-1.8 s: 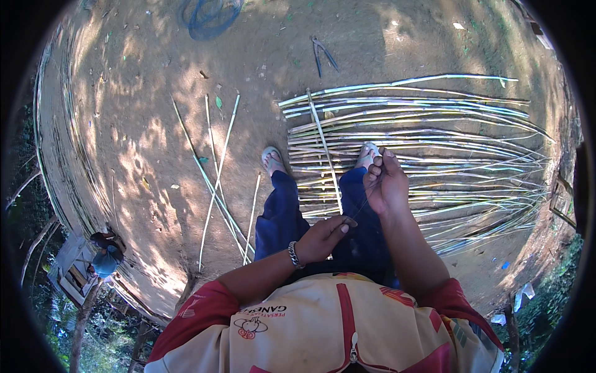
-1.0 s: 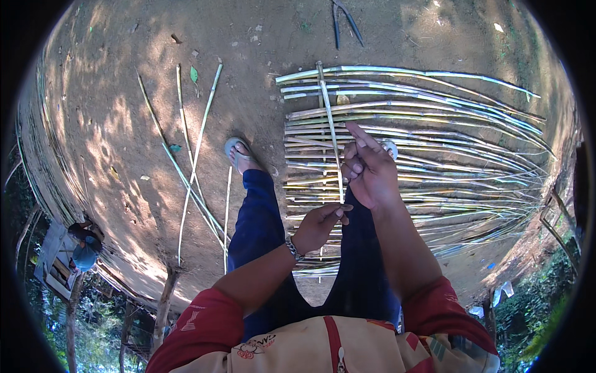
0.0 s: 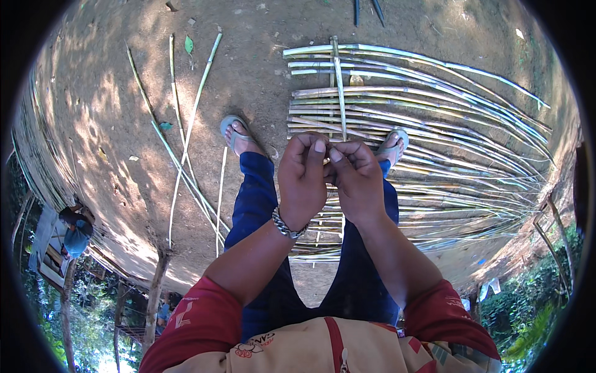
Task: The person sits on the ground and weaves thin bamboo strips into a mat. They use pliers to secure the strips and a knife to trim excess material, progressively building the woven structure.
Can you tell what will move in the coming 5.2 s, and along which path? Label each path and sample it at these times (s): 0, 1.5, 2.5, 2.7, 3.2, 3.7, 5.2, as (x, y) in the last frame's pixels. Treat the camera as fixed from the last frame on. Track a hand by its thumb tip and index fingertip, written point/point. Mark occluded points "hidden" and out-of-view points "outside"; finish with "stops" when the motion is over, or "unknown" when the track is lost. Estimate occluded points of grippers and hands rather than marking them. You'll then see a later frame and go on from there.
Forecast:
thin metal wire: (329, 151) (287, 176) (365, 132) (358, 130) (341, 138) (332, 136) (350, 96)
short tapered bamboo stick: (344, 130) (344, 130) (344, 130) (344, 130) (336, 120) (331, 117) (335, 109)
left hand: (319, 143)/(323, 144) (185, 115)/(191, 118) (361, 118)/(360, 123) (339, 126)/(334, 125) (339, 116)/(332, 113) (332, 98)/(323, 92) (338, 94)/(330, 88)
right hand: (333, 152)/(330, 150) (371, 210)/(370, 207) (373, 141)/(369, 136) (374, 133)/(374, 131) (341, 137)/(343, 134) (329, 136)/(334, 135) (332, 80)/(332, 83)

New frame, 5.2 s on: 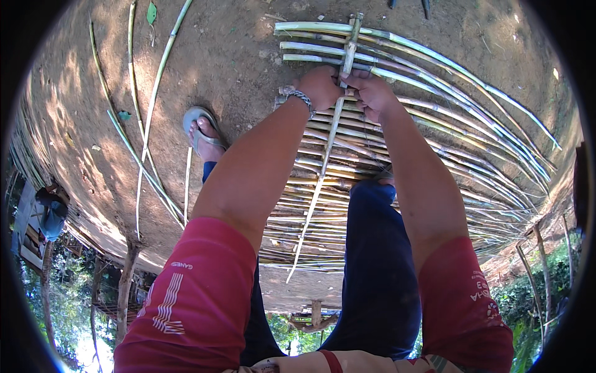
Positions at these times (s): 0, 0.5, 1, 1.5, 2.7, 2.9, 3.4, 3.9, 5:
thin metal wire: (361, 101) (376, 89) (365, 123) (366, 125) (387, 88) (386, 88) (387, 87) hidden hidden
short tapered bamboo stick: (337, 114) (337, 118) (339, 115) (339, 115) (339, 115) (339, 115) (339, 115) (349, 115) (338, 113)
left hand: (345, 94)/(334, 85) (344, 91)/(332, 76) (374, 117)/(373, 118) (365, 109)/(367, 113) (292, 28)/(281, 20) (291, 30)/(280, 23) (295, 28)/(285, 20) (293, 29)/(289, 20) (295, 31)/(275, 17)
right hand: (341, 75)/(340, 78) (379, 93)/(374, 96) (357, 133)/(356, 126) (366, 136)/(365, 123) (391, 74)/(391, 75) (389, 76)/(390, 76) (390, 75)/(391, 76) (357, 74)/(361, 72) (338, 76)/(349, 68)

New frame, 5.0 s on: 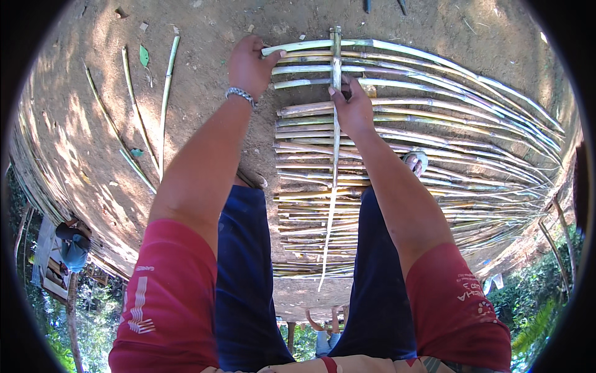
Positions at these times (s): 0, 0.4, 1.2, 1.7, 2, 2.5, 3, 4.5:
long whitish bamboo pole: (406, 85) (405, 81) (401, 71) stops
long tan bamboo pole: (404, 102) (404, 102) (400, 98) (401, 80) stops
left hand: (282, 54)/(260, 42) (284, 72)/(270, 70) (299, 108)/(292, 99) (295, 87)/(281, 77) (288, 87)/(271, 93) (298, 79)/(298, 88) (331, 104)/(315, 88) (341, 104)/(321, 88)
right hand: (330, 90)/(340, 80) (331, 88)/(340, 76) (331, 86)/(343, 74) (333, 88)/(360, 79) (333, 88)/(361, 78) (330, 86)/(341, 96) (328, 85)/(339, 94) (356, 91)/(355, 87)

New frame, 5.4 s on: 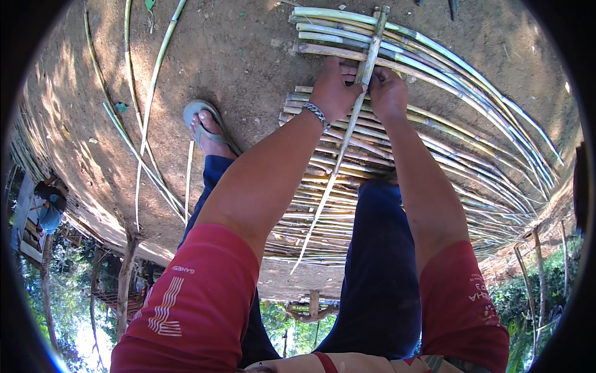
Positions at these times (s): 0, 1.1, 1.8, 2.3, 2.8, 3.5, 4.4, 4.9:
thin metal wire: (374, 78) (376, 78) (376, 78) (376, 83) (375, 88) (375, 88) (362, 70) (359, 66)
left hand: (364, 88)/(344, 64) (365, 89)/(342, 64) (364, 89)/(337, 61) (365, 88)/(338, 62) (365, 88)/(337, 62) (362, 83)/(344, 57) (347, 60)/(342, 59) (350, 59)/(346, 61)
right hand: (372, 76)/(371, 73) (377, 78)/(376, 74) (381, 78)/(378, 73) (374, 74)/(371, 72) (373, 63)/(371, 71) (365, 62)/(365, 65) stops

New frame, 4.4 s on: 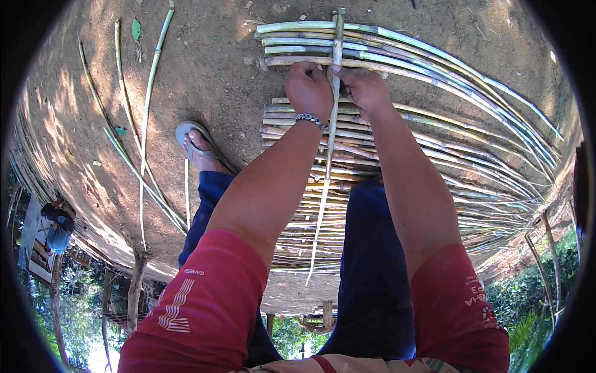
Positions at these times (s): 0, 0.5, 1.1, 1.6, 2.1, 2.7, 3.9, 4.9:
thin metal wire: (333, 75) (332, 72) (328, 72) (331, 72) (335, 70) (335, 78) (337, 73) (350, 83)
short tapered bamboo stick: (334, 112) (335, 102) (333, 112) (333, 111) (333, 111) (332, 132) (330, 124) (335, 104)
left hand: (317, 68)/(313, 67) (321, 66)/(318, 68) (316, 67)/(315, 69) (324, 69)/(322, 71) (331, 67)/(328, 67) (335, 83)/(331, 64) (336, 85)/(335, 65) (337, 84)/(337, 67)
right hand: (333, 69)/(338, 83) (333, 68)/(337, 79) (333, 66)/(341, 81) (331, 65)/(347, 90) (330, 65)/(344, 79) (334, 70)/(342, 71) (339, 66)/(339, 58) (352, 82)/(353, 85)

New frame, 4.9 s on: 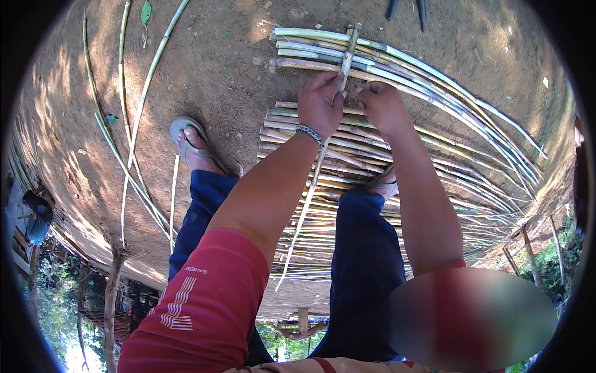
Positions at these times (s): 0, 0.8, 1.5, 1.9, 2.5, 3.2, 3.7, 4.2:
thin metal wire: (352, 95) (335, 95) (334, 94) (335, 91) (334, 90) (345, 77) (343, 82) (341, 136)
short tapered bamboo stick: (335, 114) (318, 167) (318, 164) (333, 103) (332, 116) (333, 117) (330, 122) (335, 134)
left hand: (339, 95)/(342, 79) (342, 97)/(329, 75) (339, 94)/(333, 80) (342, 90)/(336, 76) (328, 72)/(329, 77) (345, 60)/(333, 64) (343, 69)/(338, 55) (284, 275)/(282, 263)
right hand: (355, 95)/(354, 97) (331, 98)/(335, 94) (332, 96)/(339, 96) (340, 80)/(346, 82) (345, 79)/(346, 83) (347, 85)/(349, 84) (346, 83)/(352, 86) (350, 82)/(346, 83)

